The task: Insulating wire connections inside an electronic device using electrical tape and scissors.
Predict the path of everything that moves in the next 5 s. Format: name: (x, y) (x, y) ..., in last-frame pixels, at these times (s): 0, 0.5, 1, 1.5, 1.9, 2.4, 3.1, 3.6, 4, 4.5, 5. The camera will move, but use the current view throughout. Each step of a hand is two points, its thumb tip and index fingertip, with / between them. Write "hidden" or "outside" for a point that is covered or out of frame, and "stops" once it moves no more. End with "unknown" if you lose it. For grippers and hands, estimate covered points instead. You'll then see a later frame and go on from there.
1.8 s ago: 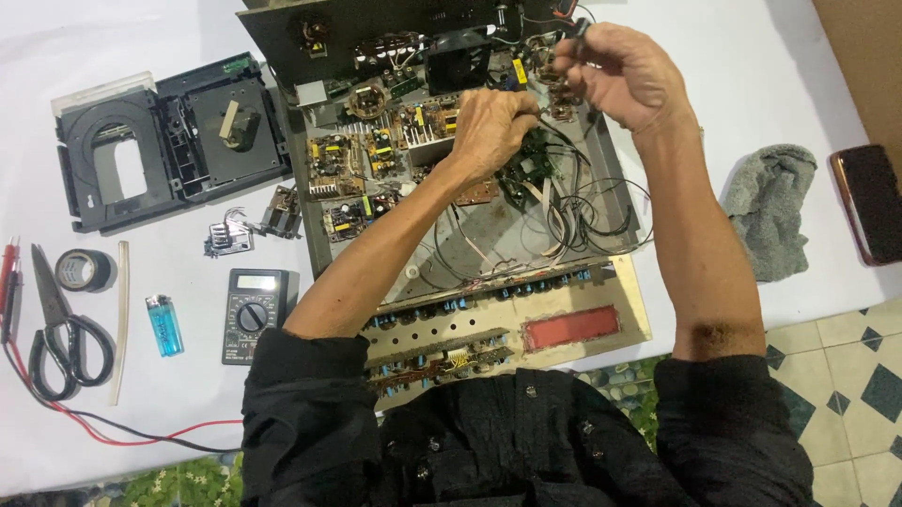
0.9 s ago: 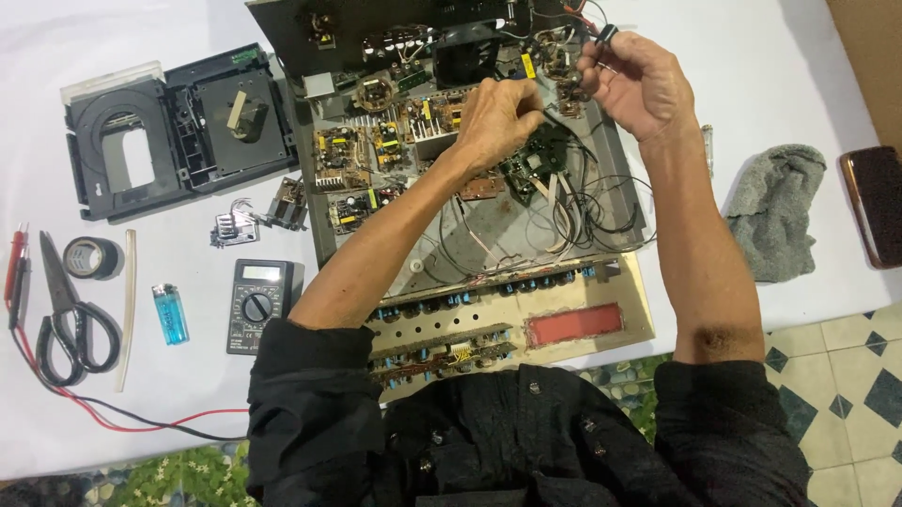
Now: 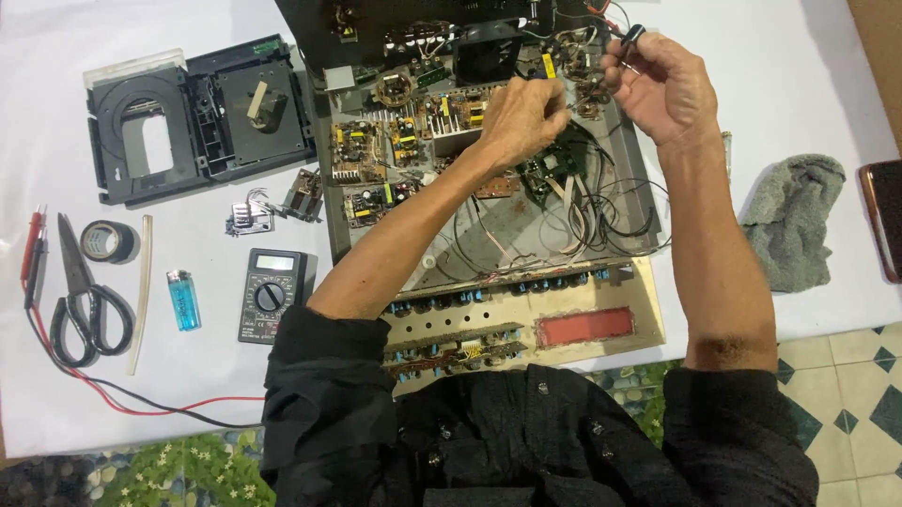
left hand: (555, 113)/(556, 119) (569, 109)/(557, 124) (567, 102)/(574, 107) (556, 111)/(566, 121) (562, 112)/(564, 123) (560, 110)/(567, 120) (564, 101)/(569, 109) stops

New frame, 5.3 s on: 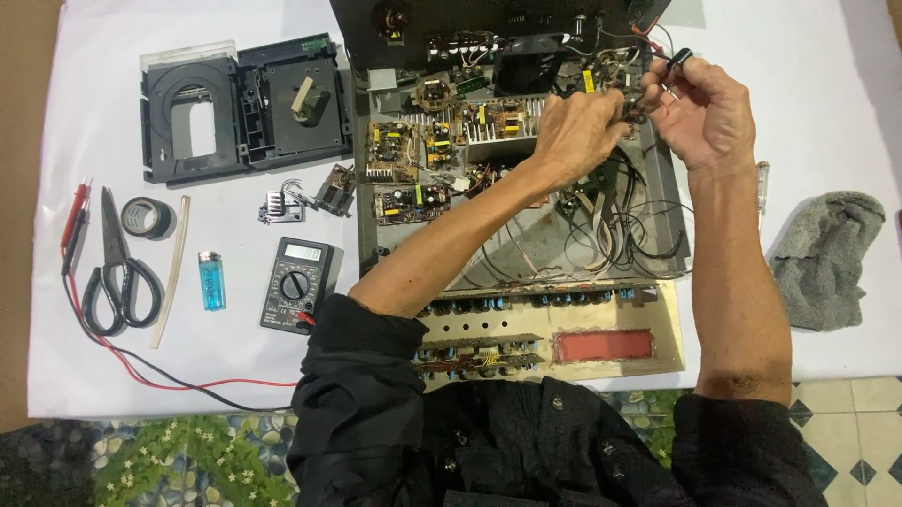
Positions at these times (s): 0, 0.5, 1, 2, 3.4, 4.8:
small black cylindrical capacitor: (679, 58) (683, 56) (685, 57) (677, 75) (637, 137) (628, 144)
thin black wire: (623, 135) (622, 133) (623, 133) (620, 137) (611, 140) (597, 139)
left hand: (617, 124)/(609, 129) (607, 116)/(610, 123) (605, 117)/(613, 127) (607, 116)/(613, 127) (601, 115)/(608, 125) (601, 102)/(599, 114)
right hand: (688, 68)/(690, 71) (690, 66)/(689, 71) (690, 66)/(690, 72) (680, 87)/(684, 94) (638, 138)/(650, 143) (629, 149)/(629, 153)

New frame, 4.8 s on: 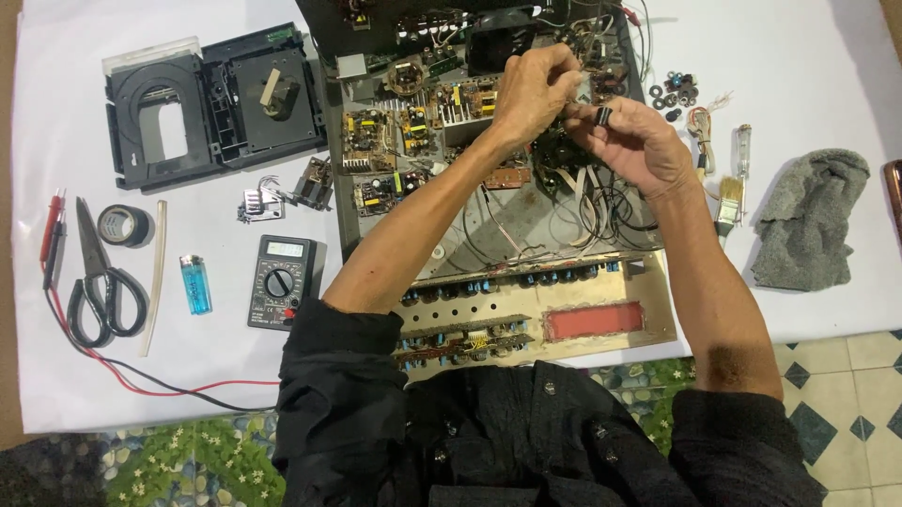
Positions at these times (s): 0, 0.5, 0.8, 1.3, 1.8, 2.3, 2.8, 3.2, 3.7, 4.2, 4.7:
left hand: (573, 74)/(573, 86) (567, 86)/(565, 92) (563, 93)/(567, 97) (557, 104)/(561, 108) (551, 111)/(560, 108) (566, 113)/(560, 109) (546, 116)/(562, 109) (559, 114)/(564, 109) (561, 111)/(565, 117) (552, 103)/(564, 117) (560, 105)/(563, 116)
right hand: (604, 120)/(605, 124) (609, 118)/(607, 117) (612, 119)/(611, 116) (611, 117)/(616, 116) (610, 114)/(621, 111) (613, 116)/(620, 113) (610, 119)/(619, 115) (614, 116)/(621, 111) (615, 116)/(626, 112) stops

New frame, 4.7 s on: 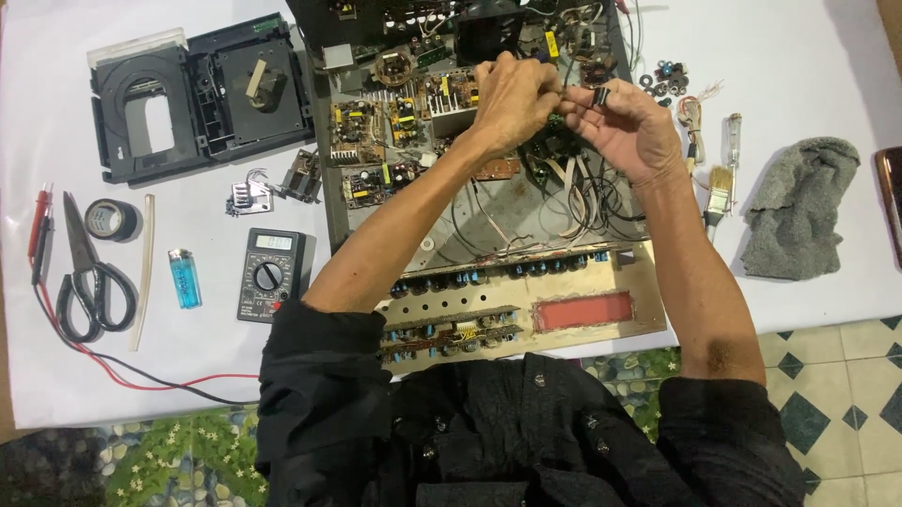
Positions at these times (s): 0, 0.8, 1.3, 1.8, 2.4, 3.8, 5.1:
small black cylindrical capacitor: (599, 97) (603, 99) (608, 101) (622, 83) (628, 22) (662, 31) (616, 63)
thin dark lead wire: (637, 23) (637, 23) (637, 23) (637, 23) (605, 15) (649, 7) (628, 22)
left hand: (547, 96)/(551, 106) (551, 98)/(554, 99) (535, 93)/(545, 97) (555, 84)/(557, 83) (560, 96)/(569, 92) (550, 86)/(560, 89) (549, 84)/(559, 87)
right hand: (604, 102)/(616, 102) (607, 106)/(620, 106) (611, 108)/(617, 106) (621, 95)/(634, 93) (634, 26)/(619, 40) (668, 40)/(668, 42) (626, 70)/(617, 71)

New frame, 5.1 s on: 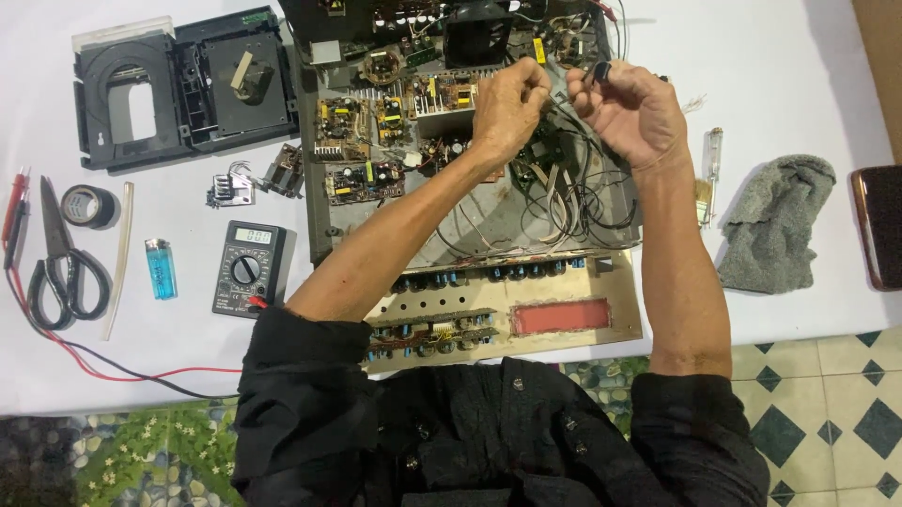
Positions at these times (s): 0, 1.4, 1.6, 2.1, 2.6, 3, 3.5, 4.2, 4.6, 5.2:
small black cylindrical capacitor: (600, 70) (595, 73) (599, 76) (615, 76) (588, 82) (585, 76) (590, 70) (584, 90) (567, 102) (567, 106)
left hand: (536, 89)/(545, 92) (535, 118)/(552, 109) (532, 117)/(547, 114) (527, 117)/(546, 113) (519, 111)/(546, 108) (538, 107)/(545, 111) (537, 111)/(552, 111) (538, 111)/(543, 118) (546, 110)/(550, 117) (544, 108)/(549, 117)
right hand: (610, 78)/(602, 79) (601, 79)/(593, 76) (604, 82)/(599, 82) (613, 83)/(612, 79) (593, 95)/(596, 86) (590, 84)/(595, 80) (595, 78)/(603, 80) (582, 93)/(590, 101) (572, 103)/(576, 107) (570, 109)/(572, 111)

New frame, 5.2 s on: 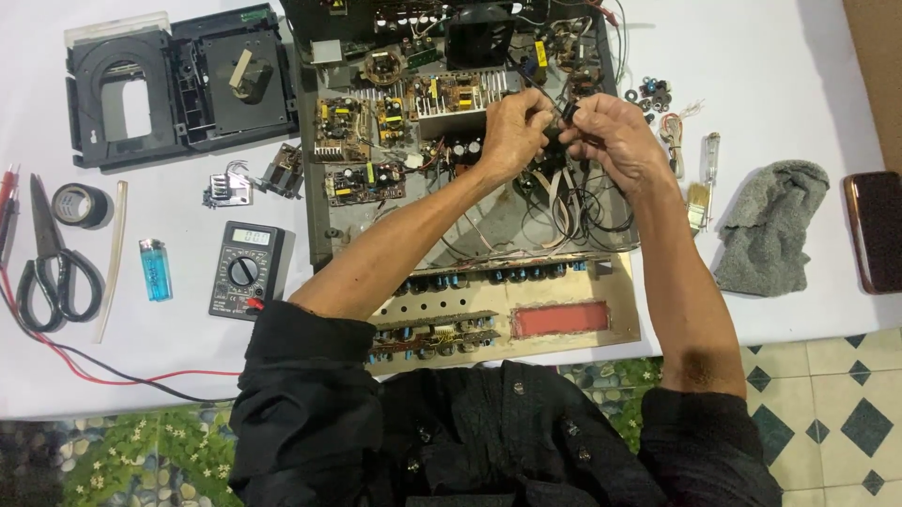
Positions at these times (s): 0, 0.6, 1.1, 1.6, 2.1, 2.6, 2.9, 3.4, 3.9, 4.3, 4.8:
left hand: (546, 111)/(550, 121) (548, 112)/(549, 122) (549, 111)/(550, 123) (550, 113)/(554, 122) (550, 115)/(556, 121) (542, 116)/(546, 100) (543, 117)/(551, 95) (547, 117)/(555, 95) (549, 117)/(560, 102) (547, 115)/(560, 105) (544, 116)/(553, 117)

